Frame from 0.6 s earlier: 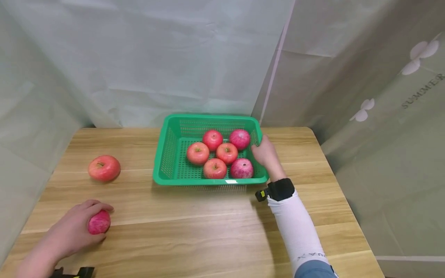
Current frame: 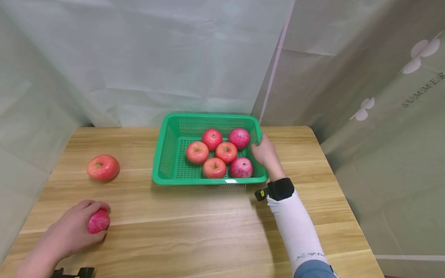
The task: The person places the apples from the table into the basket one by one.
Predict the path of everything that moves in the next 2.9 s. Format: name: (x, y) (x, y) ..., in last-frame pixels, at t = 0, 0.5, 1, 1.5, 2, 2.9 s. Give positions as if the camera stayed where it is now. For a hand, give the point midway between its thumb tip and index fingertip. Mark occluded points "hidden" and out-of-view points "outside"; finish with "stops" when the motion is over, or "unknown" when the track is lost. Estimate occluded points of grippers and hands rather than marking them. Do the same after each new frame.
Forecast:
dark pink-red apple: (97, 222) (101, 217) (113, 195) (144, 163) (170, 149) (183, 135)
left hand: (99, 223) (102, 218) (114, 195) (146, 162) (169, 151) (180, 136)

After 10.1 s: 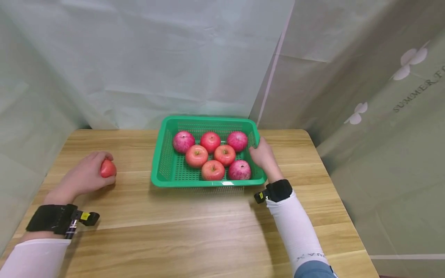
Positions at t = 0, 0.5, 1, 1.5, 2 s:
orange-red apple: (104, 169) (105, 169) (112, 160) (133, 152) (174, 157)
left hand: (104, 170) (105, 169) (111, 159) (133, 151) (175, 160)

